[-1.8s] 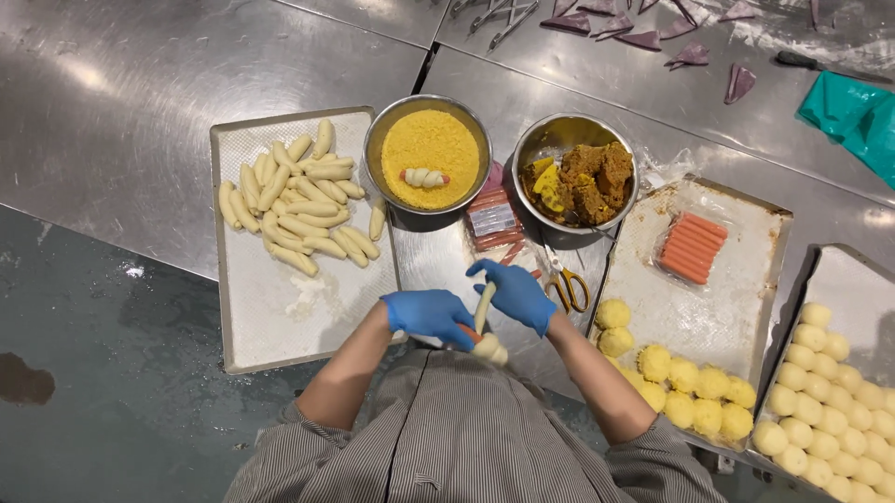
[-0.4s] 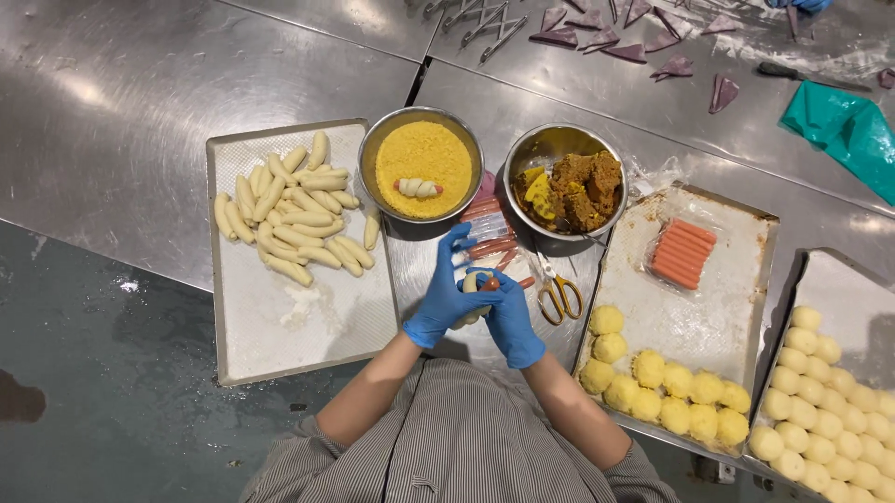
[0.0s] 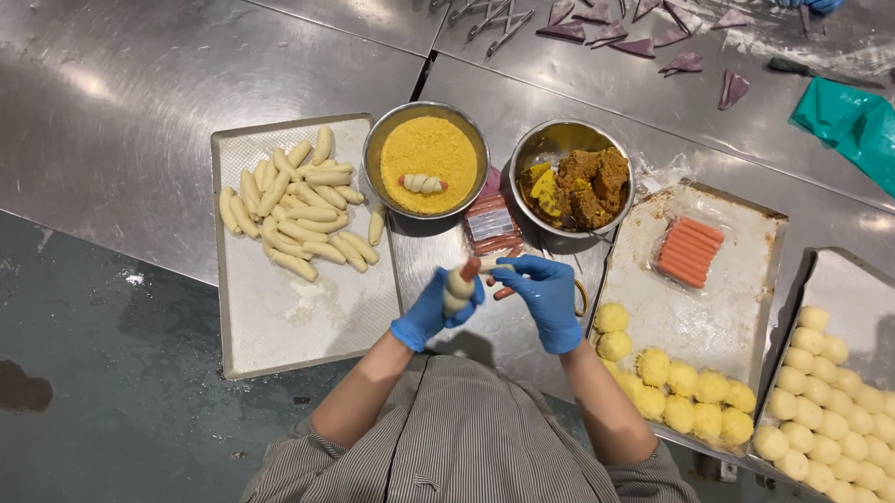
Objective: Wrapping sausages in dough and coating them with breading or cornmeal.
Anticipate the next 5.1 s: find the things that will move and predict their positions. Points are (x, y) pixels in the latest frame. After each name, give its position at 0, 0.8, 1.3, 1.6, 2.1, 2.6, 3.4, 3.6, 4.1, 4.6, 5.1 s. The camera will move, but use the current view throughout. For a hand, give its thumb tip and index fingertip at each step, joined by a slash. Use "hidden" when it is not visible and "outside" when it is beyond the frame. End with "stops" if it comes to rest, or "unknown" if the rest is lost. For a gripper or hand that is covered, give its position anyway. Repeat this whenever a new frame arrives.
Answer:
dough-wrapped sausage: (460, 285) (468, 273) (469, 275) (474, 277) (474, 271) (474, 272) (475, 271) (477, 299) (476, 254) (446, 127) (446, 127)
left hand: (456, 280)/(481, 294) (486, 282)/(495, 264) (489, 292)/(494, 265) (499, 293)/(499, 287) (496, 282)/(492, 257) (500, 275)/(486, 257) (501, 276)/(494, 256) (494, 289)/(507, 287) (463, 229)/(478, 245) (436, 182)/(430, 171) (383, 197)/(382, 181)
right hand: (497, 275)/(494, 263) (485, 295)/(484, 274) (492, 289)/(494, 264) (501, 281)/(504, 263) (495, 277)/(495, 261) (491, 274)/(497, 266) (482, 277)/(495, 268) (497, 281)/(486, 258) (513, 276)/(511, 248) (521, 271)/(512, 246) (516, 281)/(520, 255)

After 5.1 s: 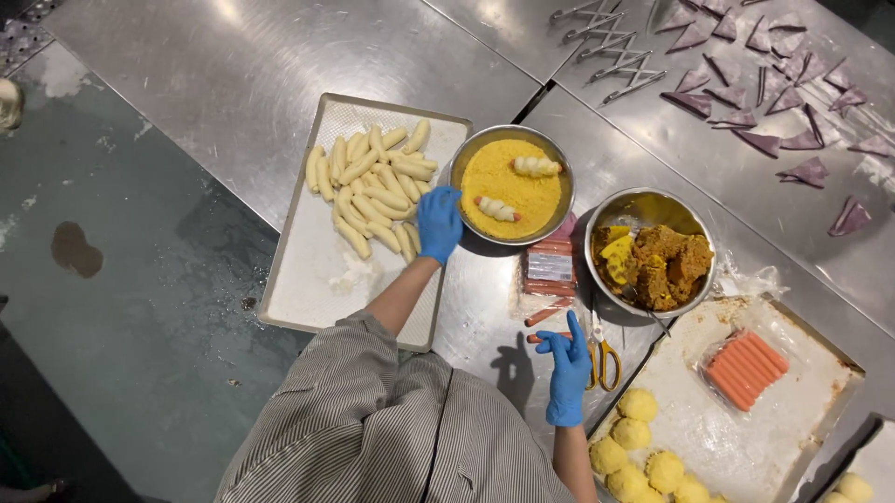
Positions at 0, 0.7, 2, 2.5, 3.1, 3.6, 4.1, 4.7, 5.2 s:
strip of pale dough: hidden (391, 193) (468, 301) (509, 324) (511, 335) (622, 376) (622, 367) (593, 332) (560, 311)
pink sausage: (548, 337) (548, 337) (548, 337) (548, 337) (548, 337) (567, 322) (627, 324) (611, 318) (557, 306)
left hand: (454, 207)/(459, 193) (399, 208)/(409, 199) (444, 226)/(441, 266) (508, 279)/(531, 293) (515, 253)/(504, 282) (574, 348)/(571, 335) (619, 328)/(631, 307) (571, 334)/(584, 308) (549, 307)/(553, 287)
right hand: (558, 336)/(571, 310) (544, 336)/(543, 315) (471, 337)/(483, 326) (511, 341)/(502, 324) (513, 373)/(514, 358) (611, 388)/(598, 379) (621, 364)/(637, 356) (602, 325)/(603, 325) (562, 323)/(573, 314)

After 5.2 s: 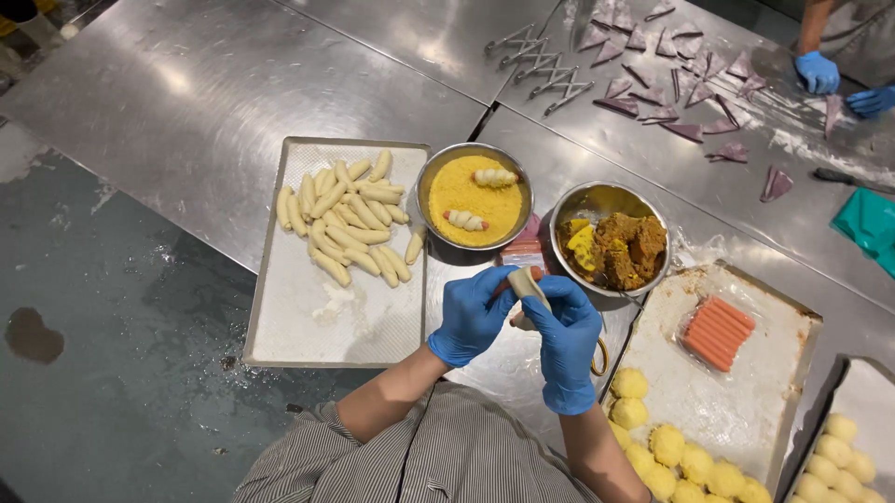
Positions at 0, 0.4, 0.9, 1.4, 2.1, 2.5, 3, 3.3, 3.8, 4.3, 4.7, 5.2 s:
strip of pale dough: (526, 289) (513, 308) (444, 284) (450, 276) (467, 372) (442, 257) (455, 275) (482, 342) (467, 252) (474, 275) (463, 291) (455, 307)
pink sausage: (520, 279) (512, 295) (413, 243) (446, 267) (457, 385) (444, 242) (456, 274) (477, 349) (472, 244) (482, 270) (455, 304) (460, 306)
left hand: (515, 287)/(515, 267) (501, 304)/(514, 298) (398, 243)/(414, 250) (442, 301)/(446, 304) (441, 384)/(458, 379) (432, 278)/(431, 269) (437, 280)/(429, 299) (463, 370)/(472, 360) (451, 276)/(450, 272) (446, 283)/(462, 286) (455, 322)/(438, 323) (473, 341)/(475, 313)
right hand: (529, 301)/(537, 291) (515, 306)/(510, 294) (480, 321)/(480, 357) (446, 296)/(443, 297) (455, 338)/(438, 325) (451, 302)/(456, 263) (451, 363)/(443, 375) (470, 316)/(463, 297) (469, 278)/(464, 298) (473, 314)/(479, 340) (454, 298)/(443, 291) (474, 289)/(473, 271)

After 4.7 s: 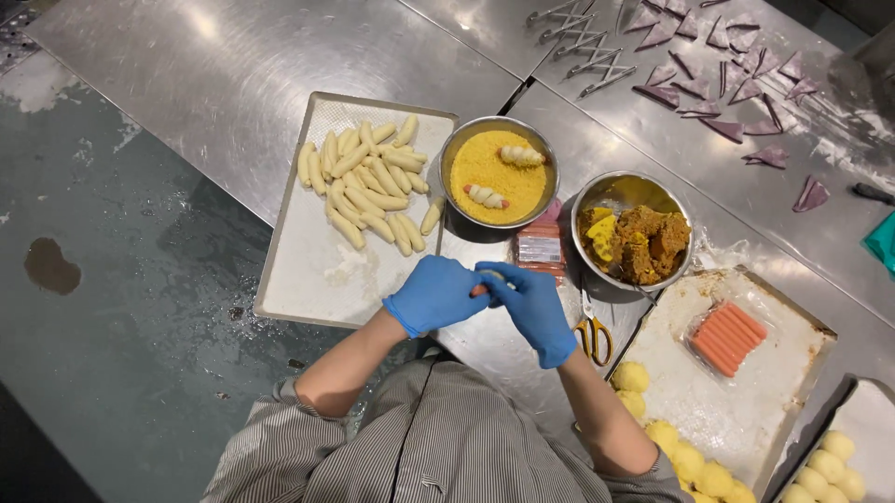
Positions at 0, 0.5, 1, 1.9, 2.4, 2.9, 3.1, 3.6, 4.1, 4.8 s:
strip of pale dough: (491, 278) (481, 292) (458, 289) (483, 277) (488, 273) (485, 278) (489, 301) (518, 285) (545, 197) (545, 197)
pink sausage: (481, 289) (486, 292) (463, 286) (486, 273) (493, 268) (489, 273) (492, 297) (519, 284) (546, 198) (546, 198)
left hand: (481, 308)/(463, 307) (498, 329)/(500, 301) (479, 315)/(472, 317) (508, 287)/(500, 273) (498, 279)/(487, 266) (500, 281)/(493, 274) (512, 303)/(510, 304) (522, 252)/(531, 284) (480, 213)/(480, 204) (411, 216)/(410, 216)
right hand: (483, 284)/(472, 275) (505, 277)/(507, 259) (493, 280)/(496, 266) (501, 286)/(505, 272) (490, 287)/(502, 270) (490, 287)/(503, 276) (501, 278)/(499, 263) (558, 276)/(543, 246) (596, 312)/(587, 286) (582, 308)/(568, 284)

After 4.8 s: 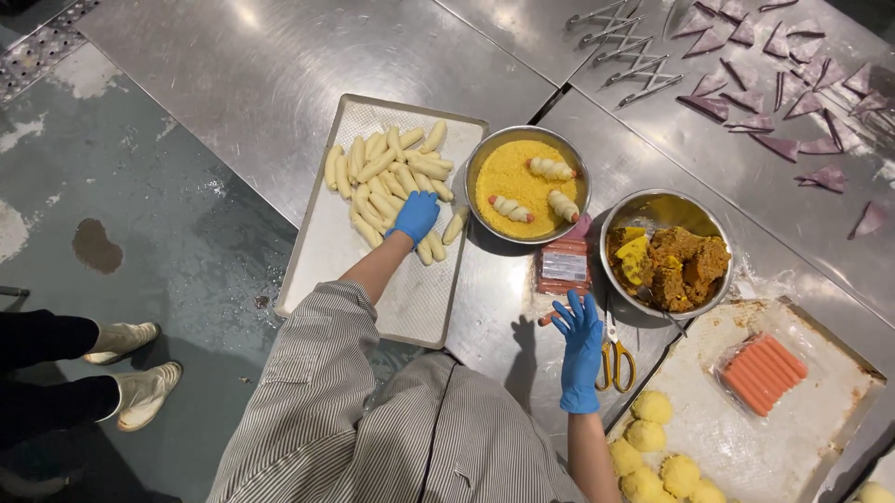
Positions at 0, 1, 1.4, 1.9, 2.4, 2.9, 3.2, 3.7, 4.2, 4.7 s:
strip of pale dough: (422, 200) (489, 270) (488, 298) (516, 328) (507, 334) (610, 367) (619, 380) (599, 349) (588, 333) (576, 333)
pink sausage: (551, 316) (551, 316) (551, 316) (551, 316) (551, 316) (562, 301) (560, 313) (601, 308) (603, 314) (572, 326)
left hand: (431, 211)/(430, 211) (487, 278)/(468, 223) (467, 234)/(463, 267) (553, 327)/(546, 337) (481, 230)/(482, 259) (563, 323)/(567, 304) (560, 317)/(560, 309) (587, 318)/(609, 287) (574, 322)/(600, 301) (571, 334)/(578, 317)
right hand: (599, 322)/(587, 293) (477, 286)/(478, 260) (483, 308)/(493, 308) (530, 331)/(524, 333) (524, 380)/(527, 357) (602, 383)/(594, 369) (624, 385)/(610, 370) (590, 354)/(605, 347) (594, 329)/(597, 329) (578, 340)/(585, 320)

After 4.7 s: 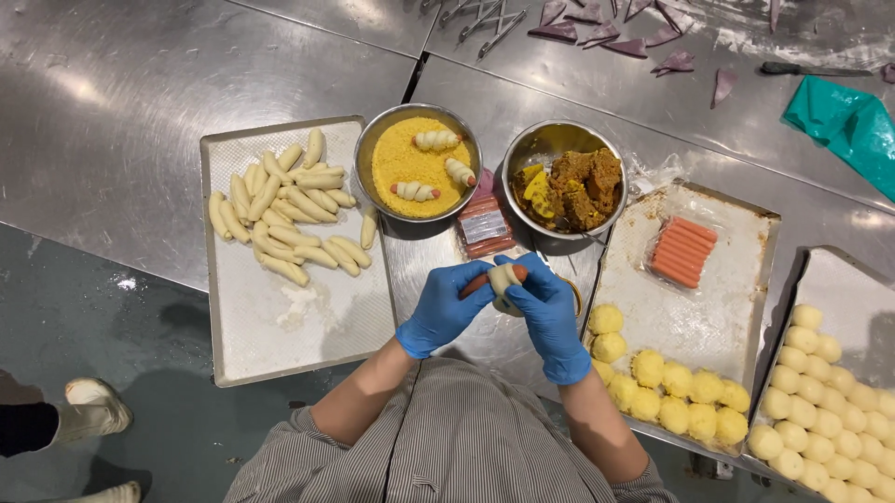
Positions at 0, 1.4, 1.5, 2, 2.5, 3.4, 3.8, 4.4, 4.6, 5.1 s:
strip of pale dough: (503, 284) (471, 307) (483, 322) (452, 251) (494, 361) (477, 277) (483, 279) (462, 291) (463, 294) (454, 279)
pink sausage: (495, 278) (474, 293) (484, 313) (451, 234) (499, 374) (490, 268) (478, 293) (472, 291) (469, 289) (462, 274)
left hand: (497, 286)/(500, 268) (455, 295)/(451, 312) (466, 315)/(471, 333) (444, 255)/(452, 268) (472, 372)/(484, 369) (458, 282)/(453, 299) (479, 302)/(463, 305) (473, 317)/(474, 312) (458, 303)/(490, 277) (473, 289)/(478, 291)
right hand: (509, 288)/(509, 268) (468, 388)/(456, 400) (475, 374)/(461, 381) (475, 292)/(479, 248) (479, 326)/(460, 314) (480, 314)/(487, 351) (471, 287)/(469, 278) (491, 287)/(493, 271) (495, 286)/(493, 259) (487, 293)/(487, 279)

